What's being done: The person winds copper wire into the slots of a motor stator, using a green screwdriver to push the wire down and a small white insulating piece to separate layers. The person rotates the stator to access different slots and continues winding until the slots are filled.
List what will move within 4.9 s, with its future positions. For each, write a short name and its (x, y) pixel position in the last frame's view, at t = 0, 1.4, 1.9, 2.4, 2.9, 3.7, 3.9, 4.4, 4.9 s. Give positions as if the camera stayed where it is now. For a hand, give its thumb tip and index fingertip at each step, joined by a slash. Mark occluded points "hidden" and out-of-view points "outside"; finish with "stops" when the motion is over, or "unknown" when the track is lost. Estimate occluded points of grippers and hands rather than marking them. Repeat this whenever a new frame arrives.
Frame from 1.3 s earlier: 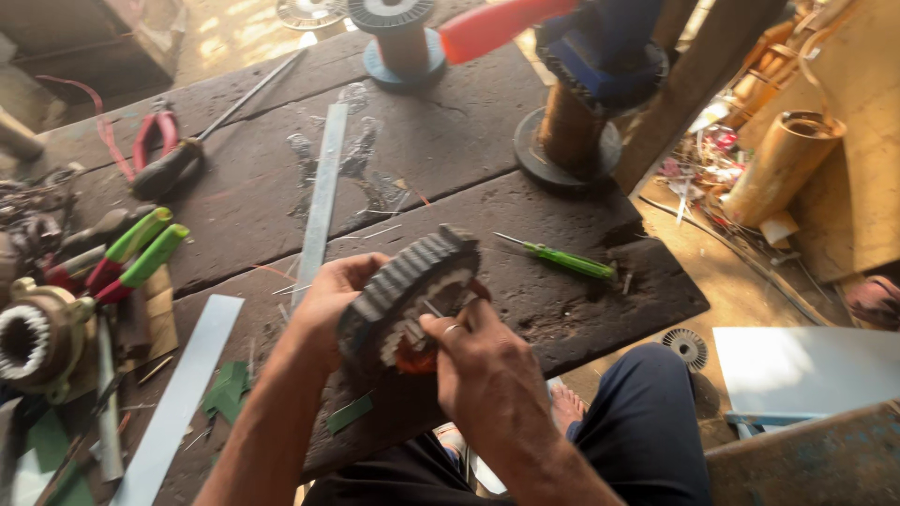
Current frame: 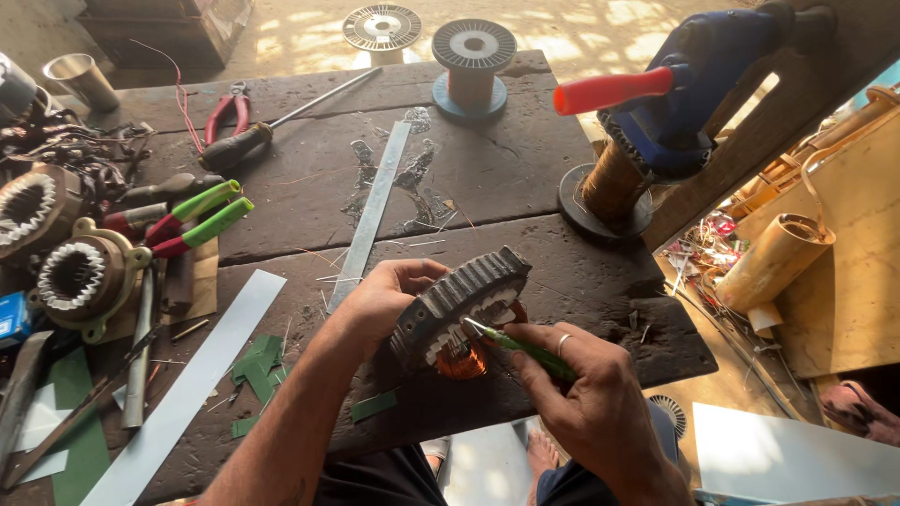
motor stator with copper coils: (461, 312) (461, 311) (462, 311) (463, 311) (465, 314) (463, 311) (460, 314) (484, 316) (484, 316)
small green screwdriver: (523, 353) (510, 355) (510, 354) (528, 393) (613, 328) (586, 305) stops
left hand: (453, 307)/(460, 282) (453, 303)/(458, 279) (454, 305)/(458, 279) (455, 305)/(461, 280) (457, 304)/(463, 282) (451, 305)/(458, 280) (450, 305)/(459, 280) (405, 309)/(423, 268) (70, 470)/(79, 445)
right hand: (513, 358)/(507, 331) (502, 358)/(502, 330) (504, 358)/(504, 332) (527, 399)/(529, 358) (606, 339)/(615, 311) (466, 382)/(478, 341) (463, 379)/(478, 342) (493, 403)/(505, 351) (501, 436)/(502, 404)

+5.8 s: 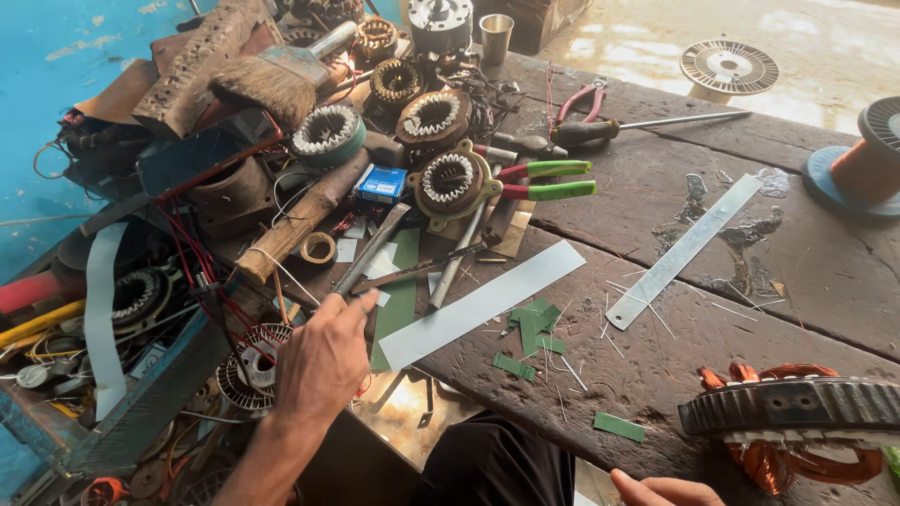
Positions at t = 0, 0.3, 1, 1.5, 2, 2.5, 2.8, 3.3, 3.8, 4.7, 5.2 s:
motor stator with copper coils: (795, 419) (795, 419) (795, 419) (795, 419) (795, 419) (795, 419) (795, 419) (777, 401) (768, 397) (762, 394) (745, 385)
small white insulating piece: (378, 297) (375, 314) (554, 449) outside outside outside outside stops
left hand: (362, 321)/(372, 296) (367, 338)/(375, 315) outside/(593, 483) outside outside outside/(770, 488) (661, 330)/(684, 308) (732, 378)/(773, 353) (759, 404)/(762, 390) (761, 386)/(762, 361) (755, 385)/(752, 370)
right hand: (631, 502)/(621, 480) (614, 505)/(608, 481) outside outside outside outside outside (792, 488)/(794, 454) (788, 482)/(795, 454) (781, 483)/(793, 451) (776, 491)/(782, 410)

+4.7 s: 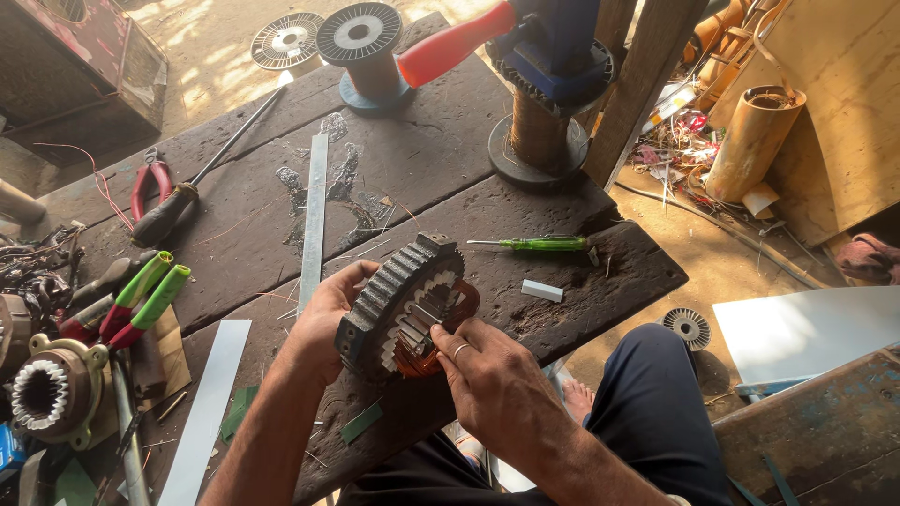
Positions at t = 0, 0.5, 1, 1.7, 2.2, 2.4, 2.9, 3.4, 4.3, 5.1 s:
small white insulating piece: (541, 291) (541, 291) (541, 291) (534, 298) (541, 293) (543, 298) (450, 342) (451, 339) (444, 341) (438, 340)
left hand: (398, 304)/(396, 281) (401, 304)/(399, 291) (397, 304)/(380, 301) (398, 309)/(382, 309) stops
right hand: (442, 364)/(436, 332) (457, 363)/(419, 308) (437, 385)/(430, 330) (548, 305)/(513, 277) (534, 310)/(518, 295) (532, 303)/(522, 280) (455, 346)/(451, 328) (449, 347)/(450, 321) (434, 346)/(446, 346) (437, 346)/(445, 339)

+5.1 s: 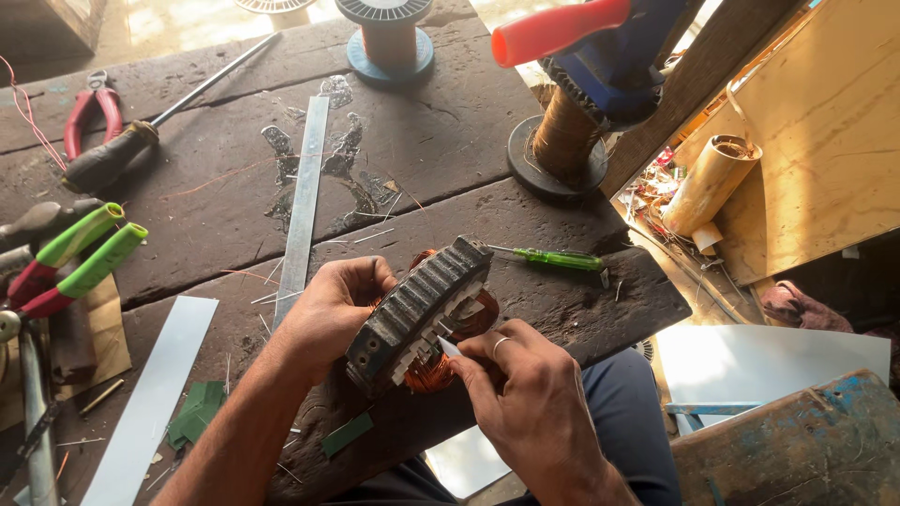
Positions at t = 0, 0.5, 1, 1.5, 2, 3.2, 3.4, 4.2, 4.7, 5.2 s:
motor stator with copper coils: (420, 316) (419, 317) (421, 316) (419, 316) (412, 315) (444, 309) (444, 310) (453, 310) (445, 296) (452, 289)
small white insulating piece: (449, 347) (443, 344) (439, 334) (438, 338) (432, 335) (444, 345) (441, 342) (453, 346) (442, 329) (445, 329)
left hand: (412, 309)/(395, 305) (412, 311)/(396, 303) (415, 311)/(396, 304) (414, 309)/(409, 292) (416, 305)/(424, 278) (469, 305)/(466, 240) (480, 309)/(492, 239) (469, 305)/(467, 239) (465, 297)/(463, 234) (461, 294)/(470, 232)
right hand: (457, 357)/(464, 349) (454, 350)/(463, 354) (443, 343)/(454, 350) (472, 367)/(446, 350) (471, 371)/(448, 343) (449, 400)/(451, 370) (443, 401)/(459, 374) (481, 359)/(473, 340) (451, 351)/(455, 341) (442, 337)/(458, 329)

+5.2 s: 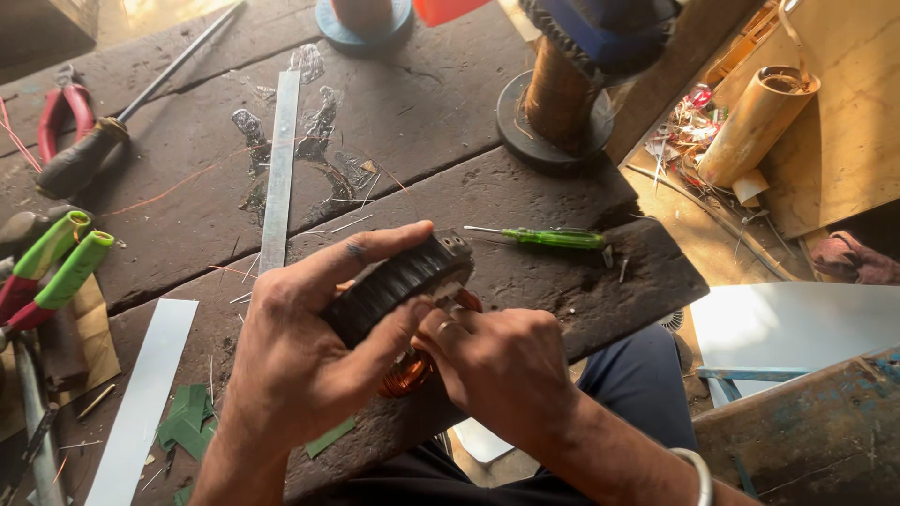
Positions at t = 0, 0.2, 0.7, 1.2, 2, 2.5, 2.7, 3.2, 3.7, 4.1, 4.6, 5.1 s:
motor stator with copper coils: (402, 302) (402, 309) (411, 311) (401, 330) (399, 336) (378, 383) (371, 375) (368, 369) (370, 371) (366, 380) (360, 381) (364, 369)
left hand: (413, 307)/(421, 236) (415, 312)/(417, 239) (425, 310)/(425, 240) (405, 331)/(398, 252) (420, 328)/(376, 284) (356, 415)/(313, 361) (354, 412)/(312, 360) (351, 404)/(308, 358) (359, 407)/(310, 361) (359, 423)/(298, 368) (438, 491)/(392, 432) (414, 449)/(397, 409)
right hand: (415, 344)/(432, 334) (415, 353)/(427, 342) (428, 402)/(425, 361) (462, 416)/(459, 365) (419, 423)/(420, 403) (434, 408)/(434, 395) (442, 372)/(444, 358) (403, 432)/(406, 405) (429, 416)/(438, 406) (461, 412)/(422, 388) (448, 427)/(409, 400) (456, 386)/(422, 370)

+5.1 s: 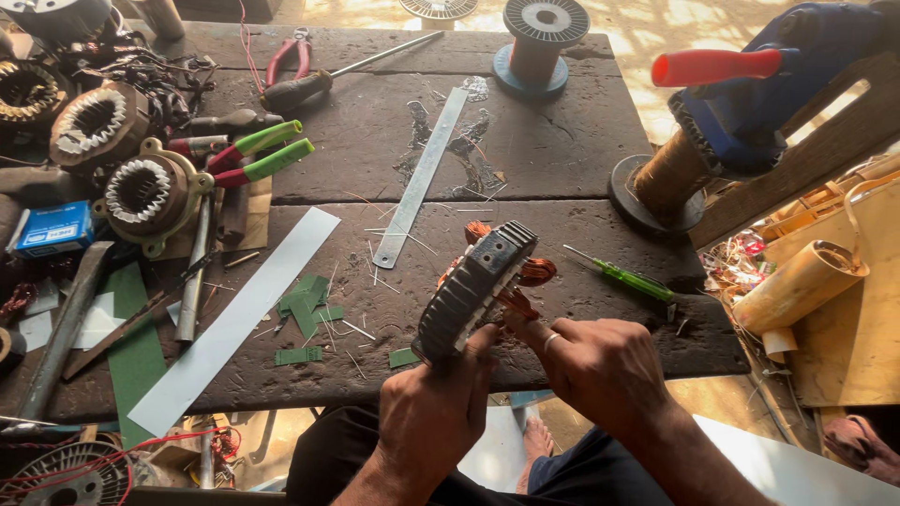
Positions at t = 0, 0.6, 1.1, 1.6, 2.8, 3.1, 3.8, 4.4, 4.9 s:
left hand: (490, 365)/(492, 328) (493, 362)/(488, 326) (474, 353)/(485, 329) (466, 355)/(482, 330) (449, 289)/(445, 300) (438, 289)/(440, 296) (455, 288)/(458, 301) (461, 253)/(472, 259) (475, 258)/(472, 246)
right hand: (537, 334)/(516, 311) (528, 342)/(534, 339) (504, 353)/(502, 332) (510, 353)/(489, 336) (512, 354)/(504, 339) (506, 352)/(504, 338) (523, 351)/(546, 317) (520, 363)/(511, 325) (557, 310)/(613, 250)

